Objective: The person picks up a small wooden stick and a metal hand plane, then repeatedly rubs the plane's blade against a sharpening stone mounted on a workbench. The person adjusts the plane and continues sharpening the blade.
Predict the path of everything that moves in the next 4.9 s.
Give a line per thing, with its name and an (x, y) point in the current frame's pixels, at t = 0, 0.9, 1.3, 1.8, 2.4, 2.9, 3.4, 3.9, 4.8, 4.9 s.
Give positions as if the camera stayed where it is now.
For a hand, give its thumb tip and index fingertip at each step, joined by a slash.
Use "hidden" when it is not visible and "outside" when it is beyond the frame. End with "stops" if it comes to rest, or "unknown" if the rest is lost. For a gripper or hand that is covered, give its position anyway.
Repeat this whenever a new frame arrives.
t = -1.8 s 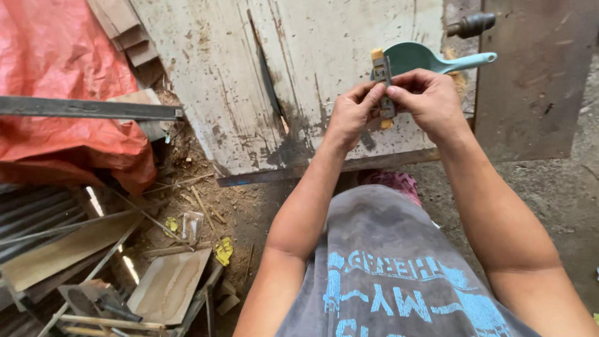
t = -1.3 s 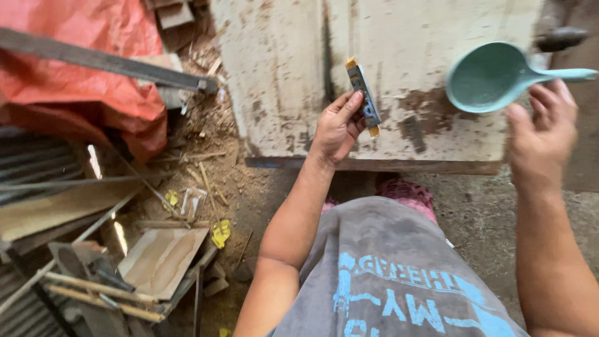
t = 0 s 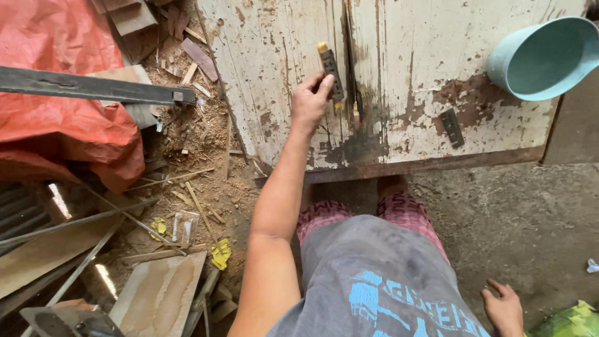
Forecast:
small yellow-brown wooden stick: (330, 77) (339, 65) (336, 63) (337, 66) (342, 66) stops
slotted metal planer blade: (332, 75) (343, 66) (340, 64) (341, 67) stops
left hand: (331, 77)/(330, 73) (341, 74)/(340, 70) (337, 72)/(335, 69) (339, 74)/(337, 71) (344, 74)/(342, 71) (345, 76)/(345, 75) (344, 76)/(342, 72) (344, 78)/(345, 75) stops
right hand: (480, 284)/(488, 271) (482, 288)/(481, 279) (462, 292)/(459, 280) (468, 265)/(474, 249) (391, 132)/(415, 70) stops

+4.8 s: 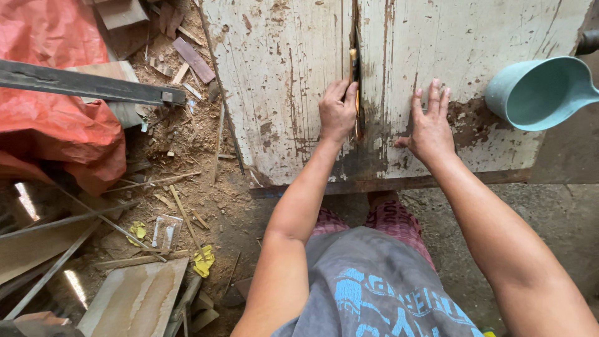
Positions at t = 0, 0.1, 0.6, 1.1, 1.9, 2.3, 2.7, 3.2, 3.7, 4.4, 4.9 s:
small yellow-brown wooden stick: (353, 76) (353, 77) (352, 79) (352, 80) (351, 76) (351, 55) (537, 114) hidden hidden (571, 124) (552, 138)
slotted metal planer blade: (356, 77) (357, 78) (356, 80) (355, 80) (354, 77) (355, 56) hidden hidden hidden (560, 126) (549, 135)
left hand: (355, 86)/(357, 86) (355, 87)/(356, 86) (355, 86)/(354, 86) (354, 88)/(355, 88) (354, 86)/(353, 85) (358, 66)/(353, 63) (518, 115)/(516, 113) (514, 105)/(508, 108) (566, 119)/(570, 112) (560, 139)/(548, 128) (552, 151)/(539, 144)
right hand: (395, 146)/(420, 90) (394, 145)/(420, 87) (394, 145)/(419, 89) (393, 145)/(418, 88) (393, 145)/(419, 90) (394, 139)/(423, 85) (425, 194)/(440, 175) (505, 217)/(516, 203) (587, 131)/outside (575, 138)/(559, 132) (549, 142)/(539, 128)

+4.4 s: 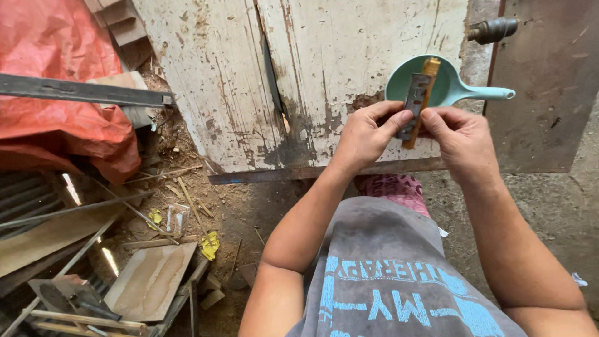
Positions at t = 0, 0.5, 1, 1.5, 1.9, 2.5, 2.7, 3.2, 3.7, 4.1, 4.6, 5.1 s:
small yellow-brown wooden stick: (422, 103) (382, 118) (347, 135) (319, 145) (311, 142) (296, 130) (287, 117) (284, 97) (273, 88) (260, 86) (255, 86) (255, 79)
slotted metal planer blade: (413, 106) (379, 116) (344, 133) (315, 144) (306, 142) (291, 129) (283, 115) (280, 96) (270, 87) (256, 89) (251, 84) (251, 78)
left hand: (406, 118)/(406, 109) (369, 129)/(369, 124) (329, 151)/(339, 135) (307, 161)/(310, 151) (299, 154)/(301, 146) (262, 144)/(265, 135) (201, 133)/(204, 130) (178, 57)/(159, 47) (175, 58)/(157, 47) (175, 57)/(156, 46) stops
right hand: (427, 116)/(420, 111) (387, 122)/(382, 110) (354, 134)/(348, 127) (324, 141)/(318, 137) (316, 140)/(312, 136) (296, 127)/(293, 124) (288, 111)/(283, 109) (284, 92)/(283, 90) (272, 84)/(273, 83) (259, 86)/(259, 86) (254, 87)/(255, 86) (254, 80)/(254, 76)

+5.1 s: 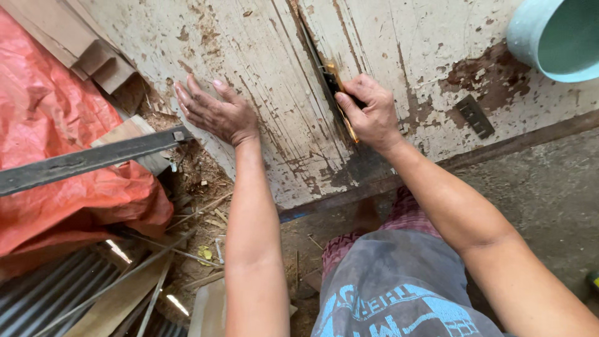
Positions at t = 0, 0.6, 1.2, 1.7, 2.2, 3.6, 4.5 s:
small yellow-brown wooden stick: (341, 92) (339, 83) (336, 78) (337, 82) (335, 81) stops
slotted metal planer blade: (334, 92) (332, 84) (330, 79) (331, 83) (329, 83) stops
right hand: (339, 94)/(337, 88) (336, 90)/(332, 84) (334, 85)/(331, 79) (334, 86)/(329, 81) (332, 86)/(329, 81) (329, 85)/(325, 82) (329, 86)/(325, 82)

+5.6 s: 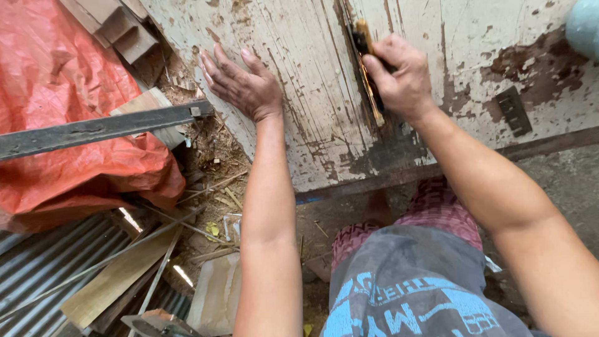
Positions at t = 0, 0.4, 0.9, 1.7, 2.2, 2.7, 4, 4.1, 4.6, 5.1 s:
small yellow-brown wooden stick: (370, 51) (370, 52) (370, 50) (379, 59) outside outside outside stops
slotted metal planer blade: (363, 53) (363, 54) (362, 52) (372, 69) outside outside outside outside outside outside
left hand: (245, 54)/(215, 47) (244, 54)/(214, 47) (244, 51)/(212, 44) (247, 56)/(217, 48) (248, 35)/(218, 28) (474, 80)/(479, 49) (498, 155)/(480, 142) (467, 179)/(450, 169) (430, 222)/(417, 211) outside
right hand: (367, 60)/(364, 62) (368, 59)/(365, 58) (367, 60)/(363, 55) (378, 64)/(378, 55) outside outside outside (590, 44)/outside outside outside

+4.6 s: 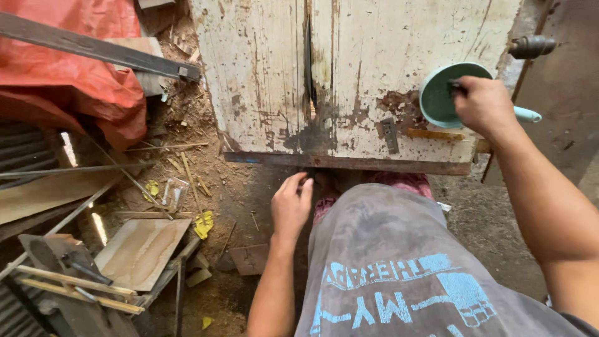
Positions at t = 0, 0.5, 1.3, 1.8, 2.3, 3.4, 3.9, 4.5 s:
slotted metal planer blade: (456, 86) (468, 98) (472, 110) (469, 132) (469, 117) (474, 153) (473, 161) (469, 151)
left hand: (309, 180)/(304, 174) (441, 110)/(438, 106) (445, 102)/(451, 95) (466, 109)/(475, 96) (449, 124)/(451, 119) (445, 154)/(455, 147) (445, 165)/(449, 154) (446, 172)/(456, 163)
right hand: (457, 93)/(458, 88) (473, 98)/(472, 94) (483, 114)/(479, 99) (481, 126)/(464, 121) (475, 125)/(476, 119) (502, 170)/(498, 145) (510, 174)/(506, 162) (480, 161)/(471, 115)

